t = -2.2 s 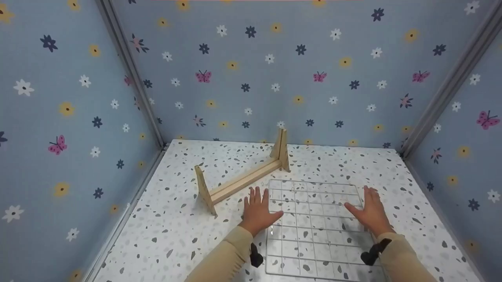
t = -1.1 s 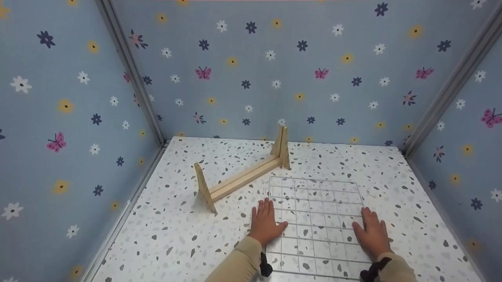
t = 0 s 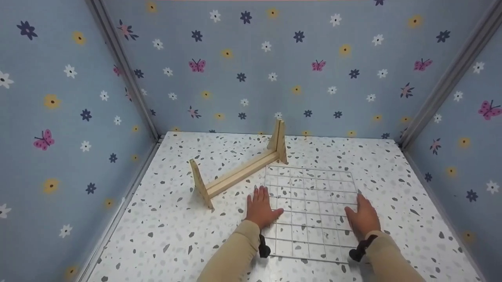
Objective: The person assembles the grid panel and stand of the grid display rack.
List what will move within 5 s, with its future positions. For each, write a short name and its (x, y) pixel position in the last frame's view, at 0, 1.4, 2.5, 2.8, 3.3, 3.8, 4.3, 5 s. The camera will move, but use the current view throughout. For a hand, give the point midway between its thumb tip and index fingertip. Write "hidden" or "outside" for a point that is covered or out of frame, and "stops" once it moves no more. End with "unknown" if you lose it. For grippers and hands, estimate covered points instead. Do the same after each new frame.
white wire grid panel: (311, 208) (311, 209) (308, 204) (308, 204) (307, 199) (305, 197) (302, 193) (301, 187)
right hand: (346, 197) (346, 198) (348, 190) (348, 188) (348, 181) (345, 178) (343, 173) (341, 167)

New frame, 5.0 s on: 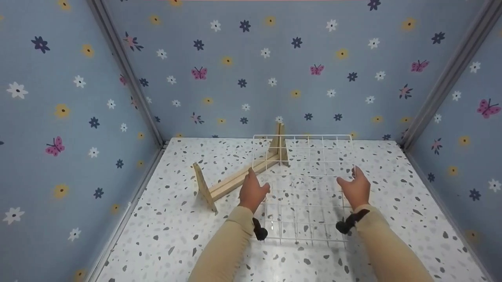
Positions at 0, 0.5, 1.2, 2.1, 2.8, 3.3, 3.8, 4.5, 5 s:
white wire grid panel: (302, 189) (300, 185) (299, 179) (300, 175) (302, 170) (301, 168) (301, 166) stops
left hand: (253, 171) (251, 168) (250, 163) (249, 159) (249, 154) (249, 152) (249, 151) (247, 149) (246, 147)
right hand: (342, 168) (340, 164) (339, 159) (340, 155) (341, 152) (339, 151) (341, 150) (340, 147) (339, 144)

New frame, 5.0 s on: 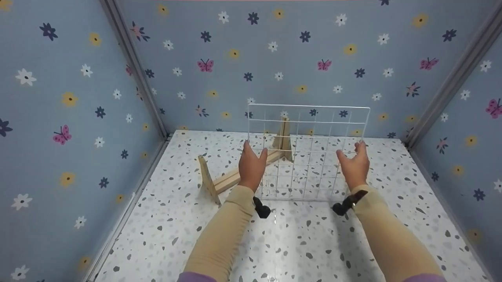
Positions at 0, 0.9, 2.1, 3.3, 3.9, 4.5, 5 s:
right hand: (344, 141) (343, 138) (340, 137) (338, 142) (337, 143) (341, 144) (330, 152)

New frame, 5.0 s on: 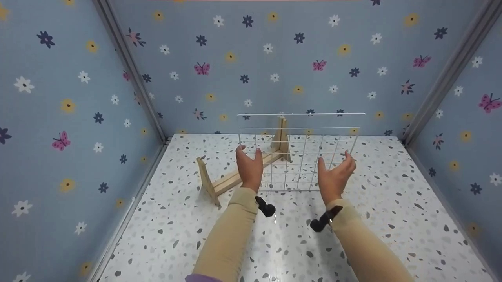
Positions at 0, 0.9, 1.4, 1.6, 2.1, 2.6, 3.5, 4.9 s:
left hand: (246, 143) (245, 143) (246, 143) (245, 143) (246, 143) (246, 143) (246, 144) (236, 138)
right hand: (327, 151) (302, 154) (295, 155) (293, 155) (292, 153) (286, 152) (286, 151) (286, 155)

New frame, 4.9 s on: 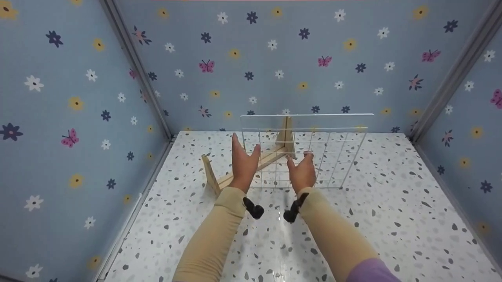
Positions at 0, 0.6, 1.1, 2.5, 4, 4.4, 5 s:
left hand: (240, 135) (219, 132) (204, 139) (200, 153) stops

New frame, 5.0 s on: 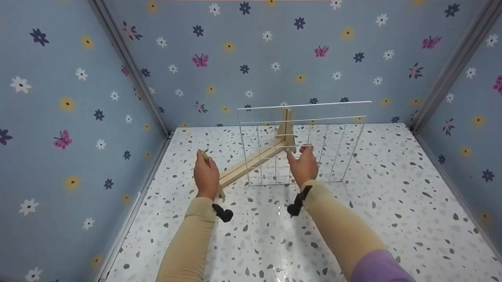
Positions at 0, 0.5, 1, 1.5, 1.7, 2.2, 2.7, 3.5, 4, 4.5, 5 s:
white wire grid panel: (300, 151) (301, 151) (302, 150) (302, 148) (303, 146) (305, 140) (309, 132) (313, 125) (314, 122) (312, 117) (313, 115)
wooden rack stand: (252, 162) (252, 162) (253, 162) (252, 162) (252, 162) (255, 161) (259, 160) (264, 160) (265, 161) (268, 162) (271, 162)
left hand: (199, 149) (199, 150) (200, 150) (199, 150) (200, 150) (203, 149) (206, 148) (211, 147) (212, 146) (215, 145) (220, 146)
right hand: (289, 147) (289, 145) (290, 146) (291, 143) (291, 141) (293, 134) (297, 127) (300, 120) (300, 117) (300, 112) (299, 111)

